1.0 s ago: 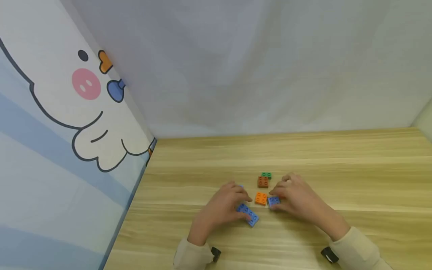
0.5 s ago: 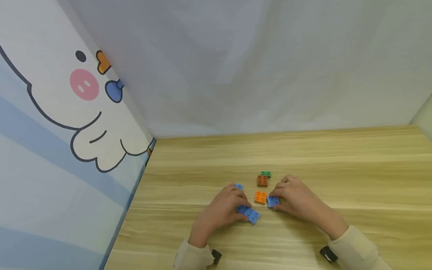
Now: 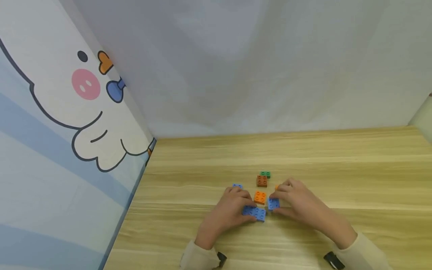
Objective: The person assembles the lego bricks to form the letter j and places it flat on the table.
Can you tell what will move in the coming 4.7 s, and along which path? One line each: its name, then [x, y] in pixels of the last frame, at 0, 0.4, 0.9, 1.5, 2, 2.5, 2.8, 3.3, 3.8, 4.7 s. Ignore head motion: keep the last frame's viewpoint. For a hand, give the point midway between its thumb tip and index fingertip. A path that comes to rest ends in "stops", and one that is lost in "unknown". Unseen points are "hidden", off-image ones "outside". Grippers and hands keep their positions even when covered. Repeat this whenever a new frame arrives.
long blue lego brick: [254, 214] [259, 211] [261, 209] [262, 206] [263, 200] stops
square orange lego brick: hidden [229, 198] [229, 198] [229, 198] [229, 198] [229, 198] [229, 198] [230, 197] [233, 198] [247, 197]
square orange lego brick: [260, 197] [260, 197] [260, 197] [262, 191] [262, 188] stops
left hand: [252, 209] [258, 208] [260, 206] [260, 203] [261, 197] [251, 196] [237, 194] [228, 195] [232, 196] [246, 194]

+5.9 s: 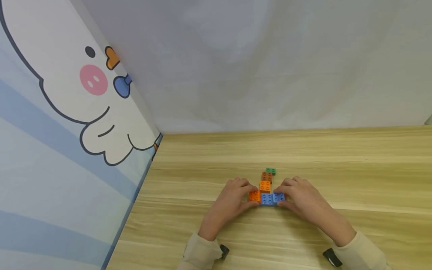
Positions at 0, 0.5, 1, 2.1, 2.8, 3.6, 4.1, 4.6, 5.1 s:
long blue lego brick: [267, 200] [267, 199] [267, 200] [262, 202] stops
square blue lego brick: [279, 197] [278, 197] [278, 198] [273, 200] [270, 201] [270, 201] [270, 202] stops
square orange lego brick: hidden hidden hidden hidden [287, 189] [286, 187] [282, 188] [273, 191] [271, 196]
left hand: [254, 194] [254, 195] [255, 196] [264, 199] stops
right hand: [270, 195] [270, 195] [269, 196] [267, 198] [276, 187] [278, 186] [274, 187] [267, 190] [265, 195]

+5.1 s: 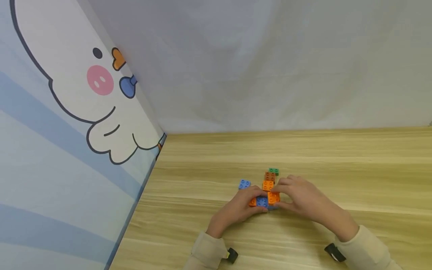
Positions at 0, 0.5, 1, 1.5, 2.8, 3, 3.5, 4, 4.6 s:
right hand: [267, 196] [267, 197] [266, 197] [267, 197] [265, 184] stops

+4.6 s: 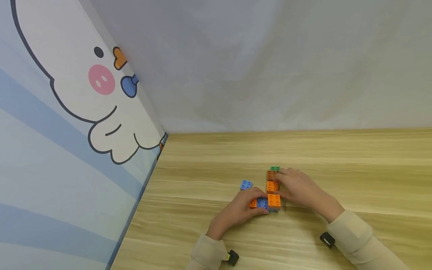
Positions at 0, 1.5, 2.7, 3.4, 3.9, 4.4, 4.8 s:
square orange lego brick: [272, 186] [274, 191] [274, 197] stops
right hand: [269, 185] [270, 190] [268, 196] [269, 197] [267, 197] [266, 183] [258, 177]

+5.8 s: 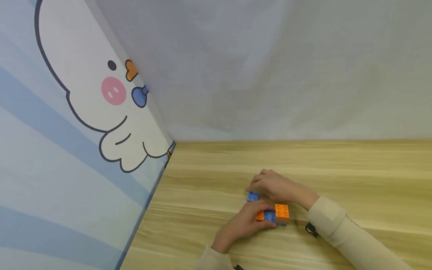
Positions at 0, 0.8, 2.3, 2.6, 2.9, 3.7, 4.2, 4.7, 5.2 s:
square blue lego brick: [253, 197] [257, 193] [279, 198] [282, 204] [282, 206] stops
right hand: [246, 189] [253, 188] [274, 195] [276, 201] [277, 202] [277, 207] [277, 208] [275, 205] [277, 190]

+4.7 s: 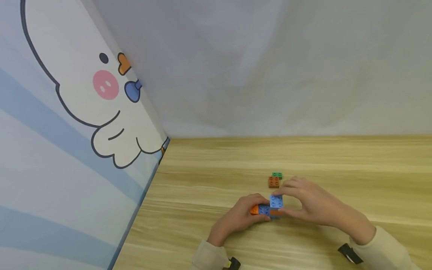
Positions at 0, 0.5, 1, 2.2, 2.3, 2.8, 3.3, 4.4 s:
square brown lego brick: [273, 182] [273, 182] [273, 182] [274, 181] [274, 181] [276, 182] [277, 182] [277, 191]
right hand: [269, 199] [271, 184] [270, 181] [266, 180] [267, 181] [269, 181] [271, 181] [270, 189]

